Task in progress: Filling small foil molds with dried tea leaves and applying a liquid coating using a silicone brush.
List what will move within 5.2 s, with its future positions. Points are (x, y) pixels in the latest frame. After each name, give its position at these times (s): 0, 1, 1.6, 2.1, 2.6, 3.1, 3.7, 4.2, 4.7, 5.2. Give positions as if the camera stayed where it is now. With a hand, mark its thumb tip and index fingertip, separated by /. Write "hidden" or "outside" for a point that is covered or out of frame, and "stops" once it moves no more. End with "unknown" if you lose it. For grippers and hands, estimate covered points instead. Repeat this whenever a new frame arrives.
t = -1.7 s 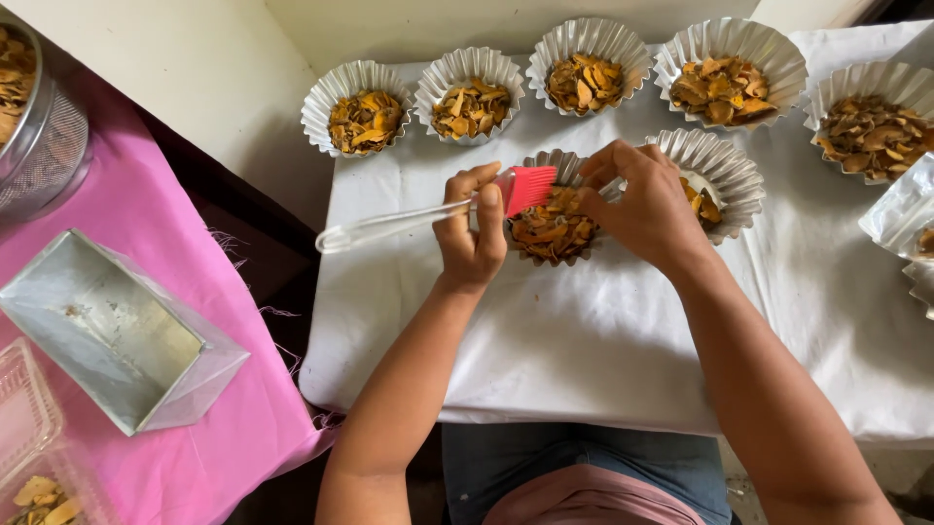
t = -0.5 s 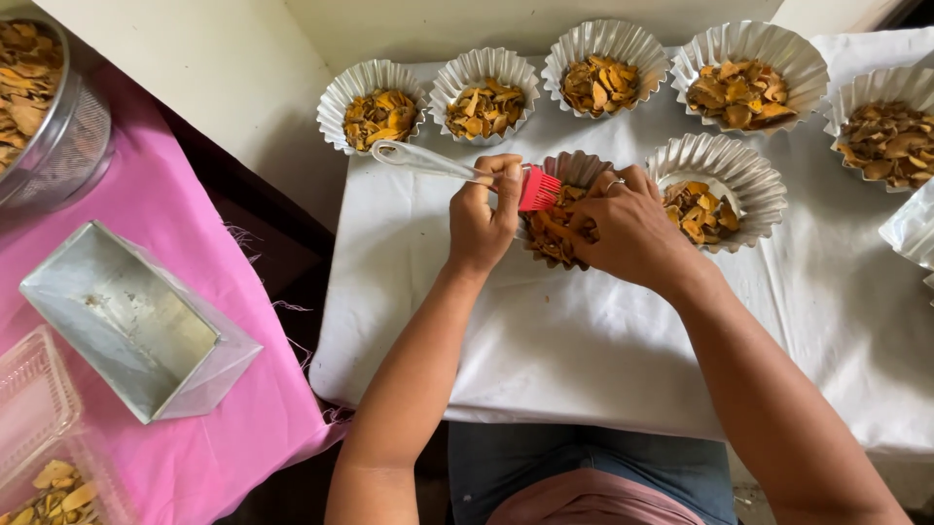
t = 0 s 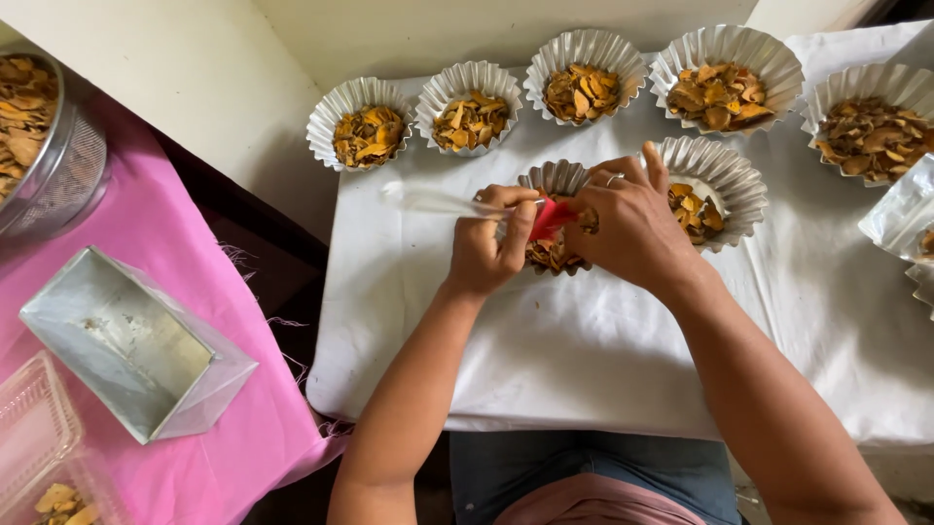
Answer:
red silicone brush with clear handle: (479, 209) (449, 197) (450, 194) (509, 223) (463, 203) (454, 197) (487, 213) (467, 206) (477, 196) (475, 235)
left hand: (525, 201)/(531, 196) (494, 185)/(501, 177) (498, 185)/(504, 177) (555, 213)/(556, 198) (512, 192)/(515, 178) (505, 184)/(506, 174) (536, 201)/(538, 191) (514, 193)/(517, 180) (524, 191)/(527, 184) (524, 209)/(527, 192)
right hand: (571, 230)/(576, 217) (571, 247)/(588, 232) (570, 219)/(583, 223) (589, 168)/(598, 187) (607, 180)/(639, 174) (569, 219)/(574, 213) (592, 174)/(594, 180) (609, 202)/(623, 187) (582, 221)/(584, 210) (569, 185)/(573, 176)

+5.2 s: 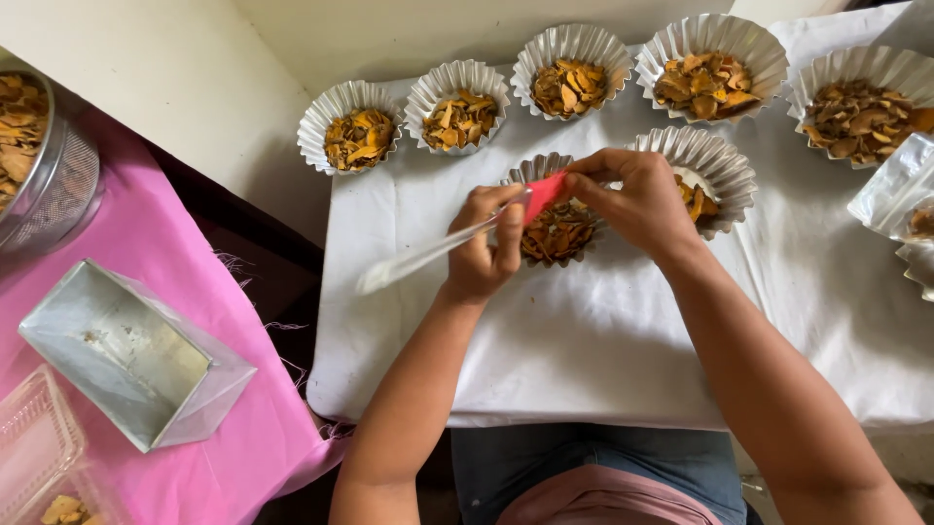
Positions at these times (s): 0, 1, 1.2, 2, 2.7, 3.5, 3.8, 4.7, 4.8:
red silicone brush with clear handle: (467, 235) (457, 198) (458, 199) (463, 198) (473, 231) (452, 209) (454, 205) stops
left hand: (515, 207)/(517, 191) (502, 182)/(504, 173) (503, 183)/(506, 173) (510, 188)/(512, 178) (522, 207)/(526, 194) (500, 189)/(506, 179) (502, 188)/(510, 180) (507, 184)/(511, 174) (503, 182)/(507, 171)
right hand: (558, 182)/(562, 173) (559, 239)/(568, 212) (559, 252)/(566, 212) (565, 235)/(571, 216) (570, 217)/(579, 210) (564, 228)/(579, 219) (568, 229)/(579, 223) (594, 192)/(611, 183) (560, 218)/(569, 203)

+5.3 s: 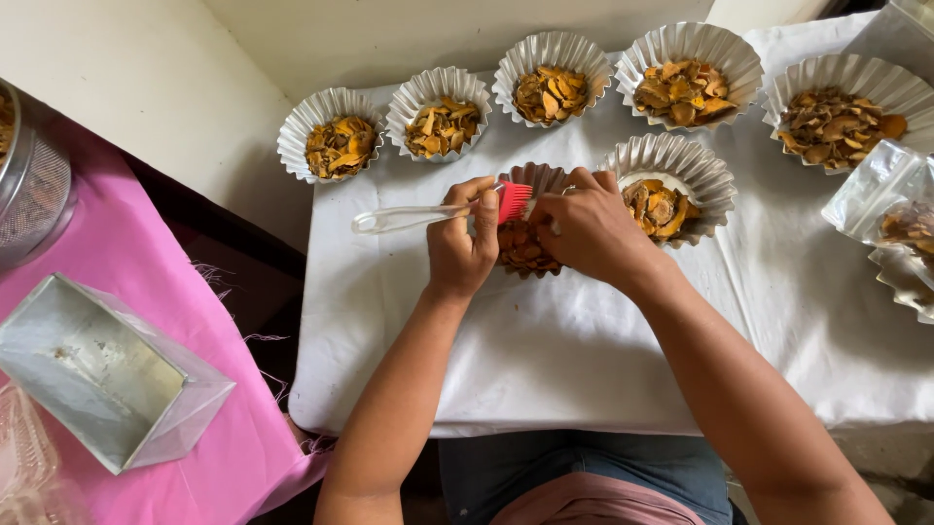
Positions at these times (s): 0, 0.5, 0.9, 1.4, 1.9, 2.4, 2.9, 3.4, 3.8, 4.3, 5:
red silicone brush with clear handle: (444, 213) (436, 227) (437, 225) (433, 218) (439, 204) (439, 243) (443, 223) (446, 209) (437, 211) (426, 220) (455, 263)
left hand: (489, 195)/(493, 182) (483, 208)/(490, 196) (482, 199)/(489, 187) (481, 198)/(485, 183) (486, 189)/(488, 180) (489, 218)/(498, 205) (487, 199)/(494, 191) (493, 199)/(497, 189) (485, 194)/(490, 183) (476, 199)/(482, 183) (501, 227)/(505, 209)
right hand: (544, 238)/(548, 224) (550, 194)/(551, 184) (563, 190)/(560, 178) (642, 172)/(651, 171) (537, 251)/(540, 241) (547, 213)/(546, 201) (539, 207)/(541, 192) (631, 193)/(641, 197) (532, 245)/(549, 221) (544, 217)/(541, 208) (544, 212)/(543, 205)

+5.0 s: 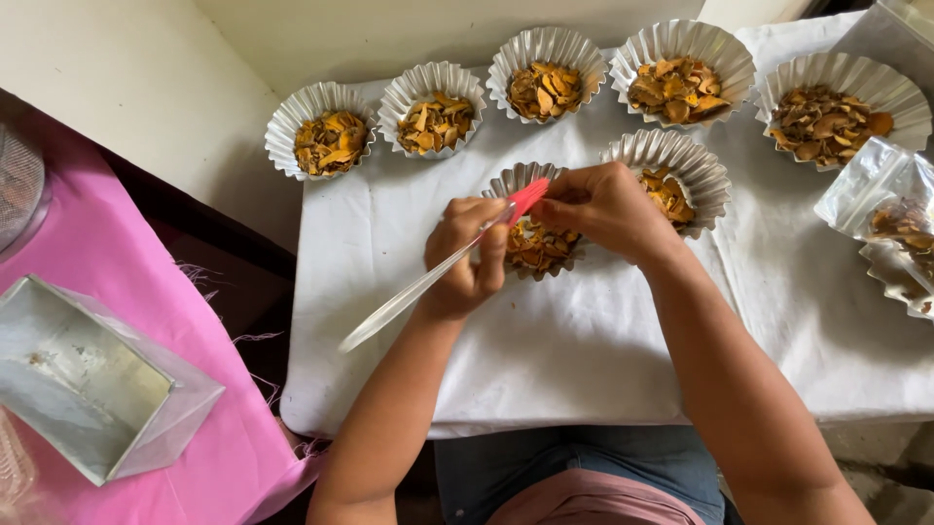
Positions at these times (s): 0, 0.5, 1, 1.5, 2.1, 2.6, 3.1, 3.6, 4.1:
red silicone brush with clear handle: (451, 260) (429, 216) (434, 200) (430, 208) (422, 215) (435, 204) (404, 235) (421, 246) (434, 217)
small dried orange slice: hidden hidden hidden hidden hidden hidden (541, 198) (542, 171) (668, 189)
left hand: (498, 223)/(501, 204) (479, 203)/(488, 191) (480, 186)/(484, 177) (478, 192)/(483, 180) (472, 197)/(479, 182) (484, 189)/(489, 181) (452, 203)/(459, 184) (476, 216)/(484, 197) (485, 202)/(491, 185)
right hand: (539, 207)/(538, 201) (682, 187)/(678, 199) (539, 246)/(551, 223) (545, 228)/(553, 226) (649, 178)/(672, 191) (550, 250)/(565, 242) (551, 208)/(555, 203) (551, 181)/(555, 182) (664, 178)/(684, 181)

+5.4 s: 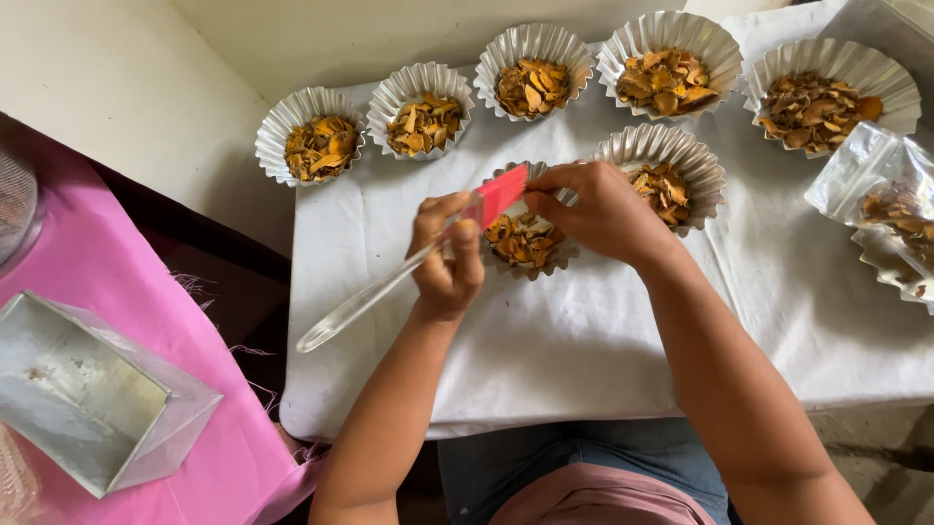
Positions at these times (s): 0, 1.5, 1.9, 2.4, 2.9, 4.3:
red silicone brush with clear handle: (419, 257) (413, 223) (409, 250) (436, 228) (415, 210) (395, 248)
left hand: (463, 219)/(466, 196) (469, 199)/(476, 193) (450, 214)/(451, 192) (492, 211)/(496, 204) (465, 191)/(470, 185) (451, 210)/(456, 198)
right hand: (533, 201)/(527, 199) (545, 232)/(549, 229) (532, 200)/(533, 203) (611, 162)/(617, 163) (523, 247)/(524, 230) (542, 200)/(537, 195)

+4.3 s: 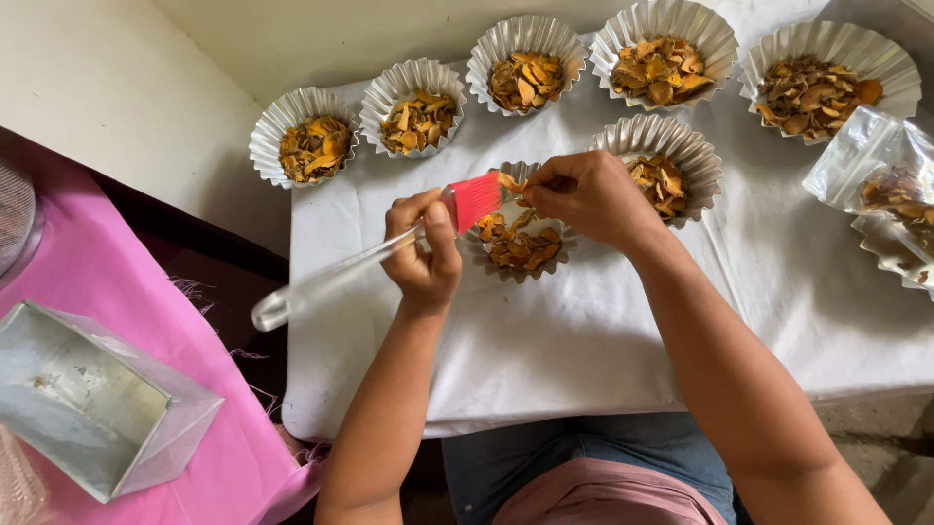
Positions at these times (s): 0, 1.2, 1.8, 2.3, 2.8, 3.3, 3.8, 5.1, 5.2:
red silicone brush with clear handle: (385, 248) (403, 216) (409, 207) (392, 228) (395, 241) (410, 218) (402, 216) (427, 270) (448, 244)
left hand: (440, 208)/(445, 196) (451, 184)/(454, 174) (459, 186)/(460, 176) (443, 194)/(447, 181) (452, 209)/(458, 199) (459, 201)/(465, 193) (453, 190)/(459, 187) (483, 233)/(486, 216) (494, 220)/(502, 209)
right hand: (533, 195)/(528, 190) (544, 210)/(535, 195) (521, 238)/(514, 229) (535, 215)/(528, 205) (537, 201)/(534, 187) (650, 181)/(643, 171) (578, 198)/(573, 178) (546, 217)/(539, 205) (549, 212)/(541, 200)

